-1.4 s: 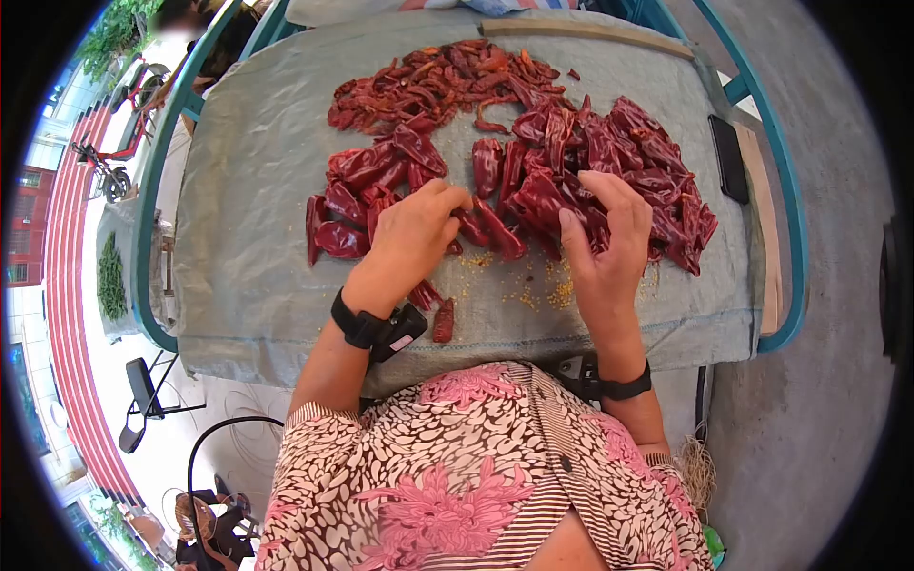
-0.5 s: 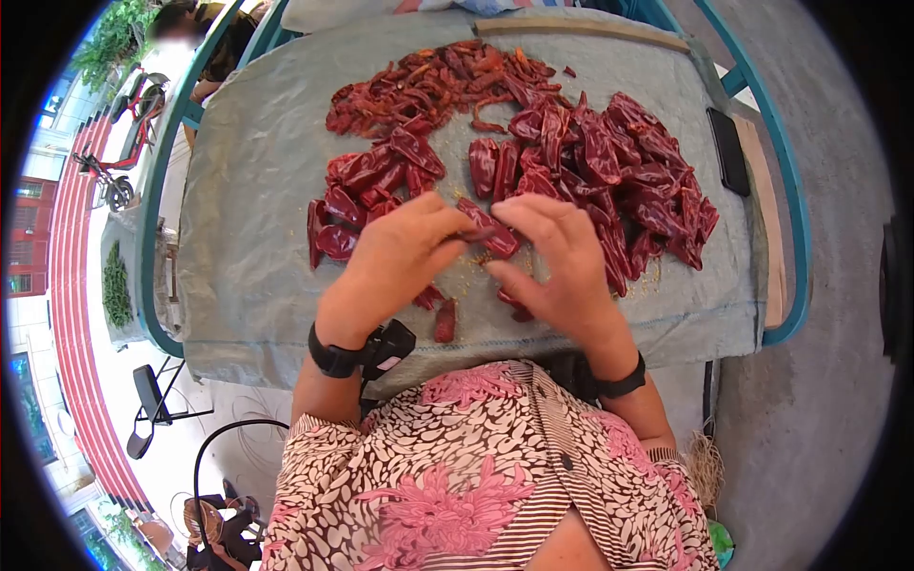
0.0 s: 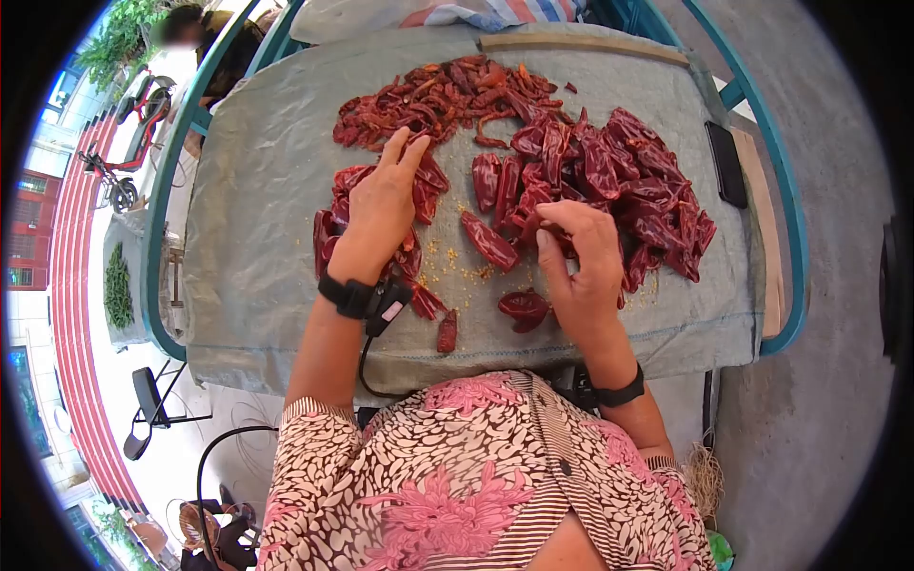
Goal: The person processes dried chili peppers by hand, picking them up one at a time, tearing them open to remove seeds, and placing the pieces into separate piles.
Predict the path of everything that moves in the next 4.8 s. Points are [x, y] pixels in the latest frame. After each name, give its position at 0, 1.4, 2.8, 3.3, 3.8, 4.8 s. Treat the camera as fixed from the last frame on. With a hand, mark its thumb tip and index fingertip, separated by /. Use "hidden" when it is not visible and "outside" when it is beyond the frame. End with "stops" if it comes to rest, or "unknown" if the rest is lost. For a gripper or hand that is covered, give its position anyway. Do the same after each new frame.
broad dark red chili: [540, 226] [496, 236] [477, 260] stops
long red chili: hidden hidden [493, 235] [500, 251] [522, 209] hidden
left hand: [404, 182]/[422, 144] [446, 235]/[455, 232] [461, 242]/[472, 210] [497, 274]/[481, 234] [454, 207]/[453, 198] [471, 210]/[457, 169]
right hand: [543, 235]/[544, 210] [510, 249]/[514, 209] [507, 243]/[507, 212] [488, 260]/[493, 233] [539, 215]/[563, 186] [458, 266]/[456, 222]

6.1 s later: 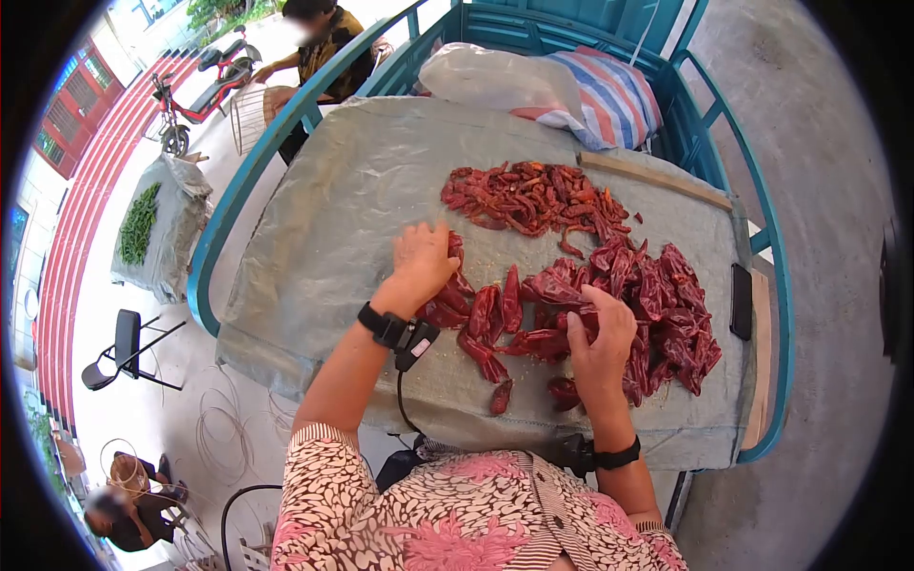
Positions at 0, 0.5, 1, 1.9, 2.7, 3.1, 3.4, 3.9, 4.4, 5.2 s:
short red chili piece: hidden [515, 255] [482, 235] stops
left hand: [452, 252]/[447, 231] [495, 254]/[495, 237] [462, 282]/[470, 269] [442, 293]/[441, 260] [470, 303]/[473, 279] [473, 283]/[482, 256] [448, 298]/[461, 275] [459, 296]/[468, 279] [476, 315]/[472, 295] [467, 346]/[469, 321]
right hand: [574, 316]/[588, 289] [565, 322]/[570, 298] [595, 326]/[597, 305] [550, 286]/[563, 262] [508, 329]/[515, 304] [486, 339]/[498, 294] [494, 331]/[501, 292] [505, 305]/[518, 287] [499, 300]/[513, 277] [490, 383]/[484, 352]

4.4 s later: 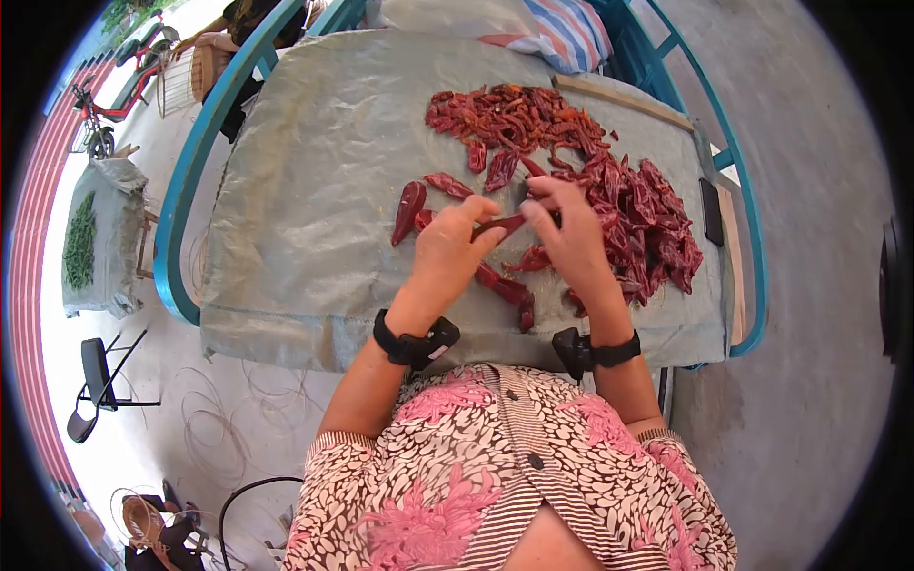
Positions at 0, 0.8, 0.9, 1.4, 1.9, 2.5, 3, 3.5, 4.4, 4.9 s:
small brownish chili piece: [526, 315] [526, 315] [526, 315] [527, 300] [527, 255] hidden hidden hidden hidden hidden
smooth pointed dark red chili: [408, 211] [408, 211] [408, 211] [408, 211] [408, 211] [408, 211] [414, 209] [451, 242] hidden hidden
wrinkled red chili: [424, 221] [424, 221] [424, 221] [424, 221] [424, 221] [484, 251] [510, 233] [505, 234] hidden hidden
small pointed red chili: [448, 186] [448, 186] [448, 186] [448, 186] [448, 186] [448, 186] [448, 186] [448, 186] [409, 182] [387, 181]
slender dark red chili: [500, 226] [496, 208] [496, 208] [496, 208] [496, 208] [496, 208] [496, 208] [496, 208] [444, 185] [417, 174]
left hand: [499, 231]/[492, 211] [490, 264]/[488, 239] [491, 259]/[485, 237] [499, 273]/[499, 256] [494, 267]/[492, 240] [501, 266]/[505, 243] [417, 232]/[402, 201] [459, 265]/[439, 226] [465, 196]/[457, 184] [403, 191]/[359, 159]
right hand: [526, 211]/[532, 189] [515, 300]/[505, 269] [525, 282]/[519, 252] [534, 310]/[528, 299] [526, 264]/[525, 234] [525, 261]/[516, 234] [542, 248]/[538, 223] [543, 267]/[533, 253] [553, 287]/[544, 276] [504, 270]/[497, 233]

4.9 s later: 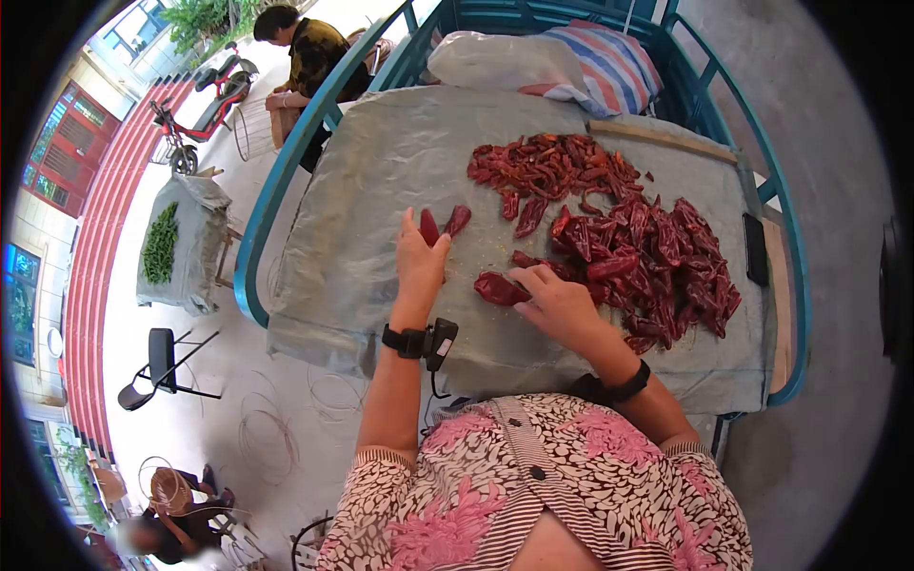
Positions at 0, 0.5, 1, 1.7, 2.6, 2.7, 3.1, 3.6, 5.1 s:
wrinkled maroon chili: [530, 216] [530, 216] [530, 216] [530, 216] [507, 228] [509, 223] [507, 222] [488, 257] [494, 250]
wide glossy red chili: [498, 288] [487, 281] [450, 239] stops
left hand: [442, 236]/[406, 207] [491, 283]/[476, 253] [494, 289]/[482, 247] [477, 280]/[470, 268] [460, 282]/[459, 265] [460, 283]/[459, 266] [462, 282]/[461, 264] [475, 277]/[463, 262] [450, 274]/[430, 260]
right hand: [521, 307]/[515, 275] [503, 304]/[500, 263] [530, 286]/[525, 255] [531, 284]/[520, 257] [523, 237]/[508, 209] [530, 233]/[514, 207] [518, 221]/[507, 210] [499, 253]/[493, 230] [520, 250]/[520, 224]

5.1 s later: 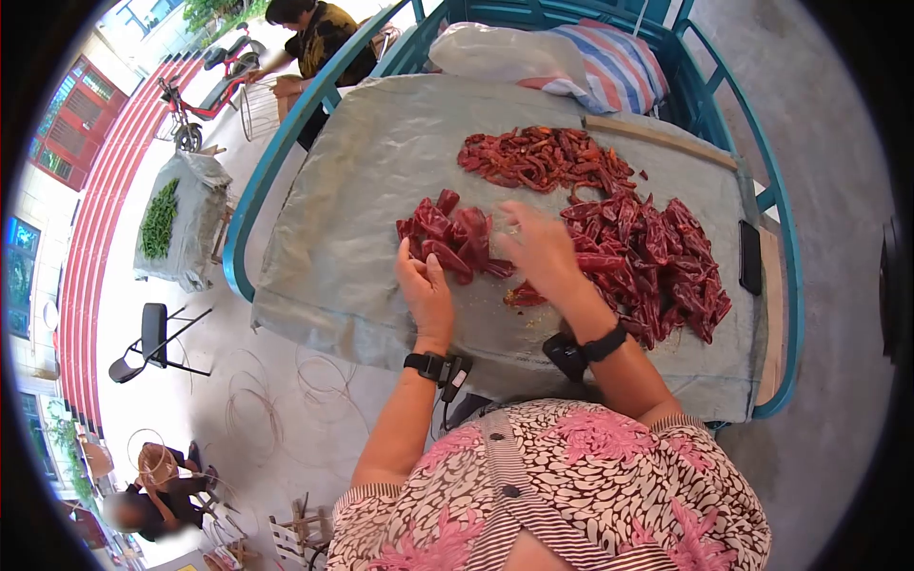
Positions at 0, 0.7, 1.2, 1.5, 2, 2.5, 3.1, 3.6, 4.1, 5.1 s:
long crimson chili: [526, 295] [526, 295] [526, 295] [526, 295] [526, 295] [526, 295] [526, 295] [559, 298] [439, 272] [439, 272]
left hand: [430, 257]/[412, 242] [435, 257]/[426, 247] [435, 257]/[429, 251] [433, 256]/[431, 253] [434, 256]/[433, 253] [435, 257]/[434, 254] [439, 258]/[437, 254] [547, 313]/[552, 282] [517, 298]/[512, 264] [511, 279]/[514, 260]
right hand: [500, 236]/[502, 211] [563, 211]/[551, 189] [542, 214]/[540, 189] [571, 242]/[573, 223] [567, 220]/[574, 201] [561, 228]/[565, 207] [588, 281]/[583, 258] [571, 243]/[573, 212] [569, 243]/[575, 211] [566, 279]/[565, 238]

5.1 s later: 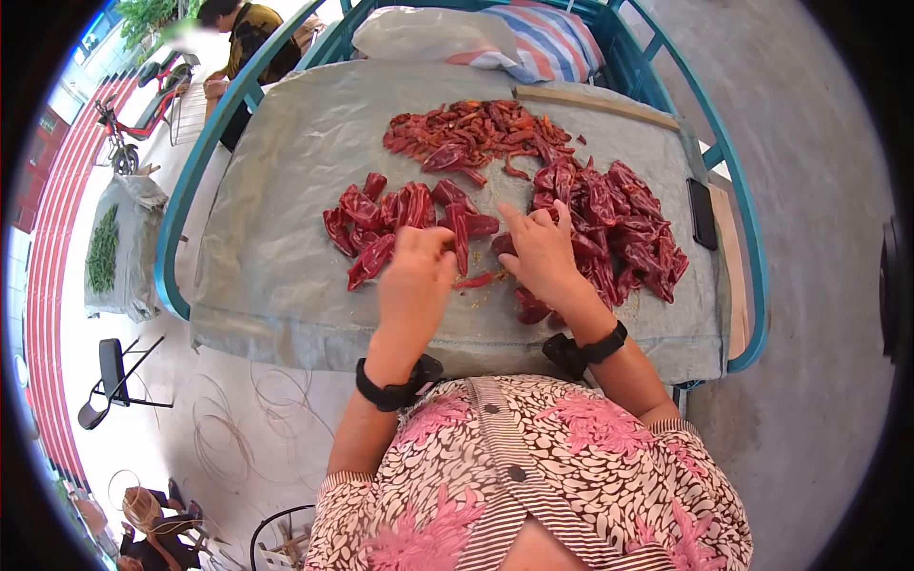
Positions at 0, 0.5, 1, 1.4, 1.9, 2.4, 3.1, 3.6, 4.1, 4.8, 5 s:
large dark red chili: hidden [537, 248] [543, 253] [522, 253] [419, 217] hidden hidden hidden hidden hidden hidden
small red chili piece: hidden [566, 314] [566, 314] [566, 314] [566, 314] [566, 314] [571, 301] [566, 273] hidden hidden hidden
left hand: [447, 257]/[447, 236] [458, 256]/[456, 216] [478, 269]/[481, 238] [515, 259]/[513, 239] [430, 237]/[424, 207] [526, 319]/[546, 305] [505, 278]/[517, 248] [515, 279]/[525, 254] [508, 253]/[518, 228] [503, 231]/[501, 205] [507, 231]/[503, 204]
right hand: [509, 252]/[503, 208] [540, 234]/[543, 208] [549, 274]/[550, 233] [515, 277]/[527, 231] [534, 249]/[528, 222] [537, 228]/[537, 197] [585, 317]/[577, 283] [556, 284]/[560, 264] [562, 255]/[574, 216] [535, 240]/[545, 223] [533, 236]/[542, 224]

